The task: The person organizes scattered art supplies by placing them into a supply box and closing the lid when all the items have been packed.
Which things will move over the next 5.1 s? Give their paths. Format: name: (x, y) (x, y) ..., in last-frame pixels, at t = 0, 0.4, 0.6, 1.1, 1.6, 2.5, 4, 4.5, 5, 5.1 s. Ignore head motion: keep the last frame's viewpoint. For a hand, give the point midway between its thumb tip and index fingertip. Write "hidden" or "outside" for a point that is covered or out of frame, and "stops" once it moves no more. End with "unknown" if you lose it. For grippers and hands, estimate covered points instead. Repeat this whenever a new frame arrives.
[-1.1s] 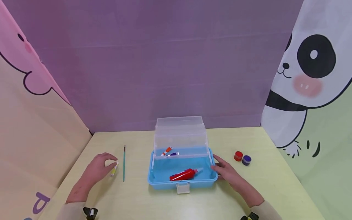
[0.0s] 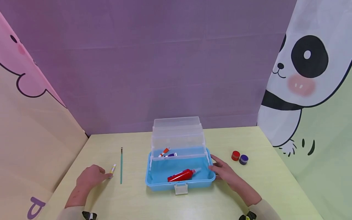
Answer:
yellow and white paint tube: (113, 170) (114, 170) (114, 170) (113, 170) (111, 166) (116, 154) (138, 142) (148, 141) (157, 140) (159, 140)
left hand: (106, 171) (108, 173) (109, 174) (106, 173) (105, 168) (109, 158) (131, 144) (141, 143) (150, 143) (152, 142)

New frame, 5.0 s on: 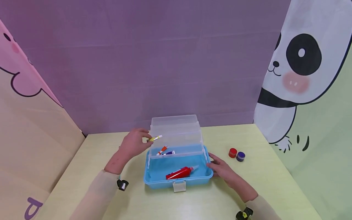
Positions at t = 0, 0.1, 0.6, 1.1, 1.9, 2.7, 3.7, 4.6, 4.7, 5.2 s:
yellow and white paint tube: (155, 139) (157, 138) (161, 139) (167, 138) (173, 139) (177, 149) stops
left hand: (148, 141) (150, 141) (154, 141) (159, 140) (165, 141) (167, 140) (151, 143) (147, 153) (147, 153) (147, 156)

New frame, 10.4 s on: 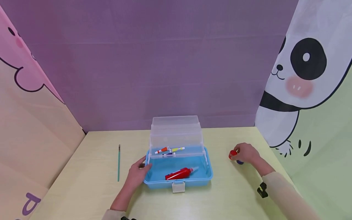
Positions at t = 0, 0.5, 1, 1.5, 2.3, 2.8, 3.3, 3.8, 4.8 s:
small red paint jar: (233, 154) (233, 153) (232, 152) (230, 145) (218, 136) (213, 131) (206, 123) (198, 122) (196, 128)
right hand: (227, 154) (226, 154) (226, 152) (223, 145) (212, 135) (207, 132) (200, 124) (193, 122) (193, 119)

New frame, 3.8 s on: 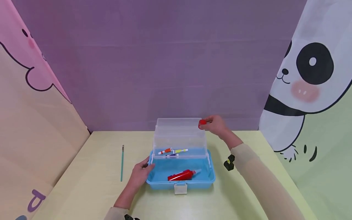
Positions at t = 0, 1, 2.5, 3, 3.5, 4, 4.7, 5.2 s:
small purple paint jar: (244, 164) (244, 164) (244, 164) (244, 164) (244, 163) (245, 162) (242, 155) (232, 138)
right hand: (196, 124) (197, 121) (235, 146) (237, 153) (236, 159) (237, 162) (235, 154) (225, 137)

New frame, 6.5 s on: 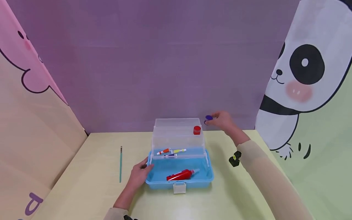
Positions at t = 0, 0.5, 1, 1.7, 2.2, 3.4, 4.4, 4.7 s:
small purple paint jar: (208, 119) (197, 117) (189, 119) (189, 123) (188, 125) (187, 131) stops
right hand: (203, 119) (191, 117) (184, 119) (184, 122) (182, 125) (198, 123) (199, 154) (199, 155)

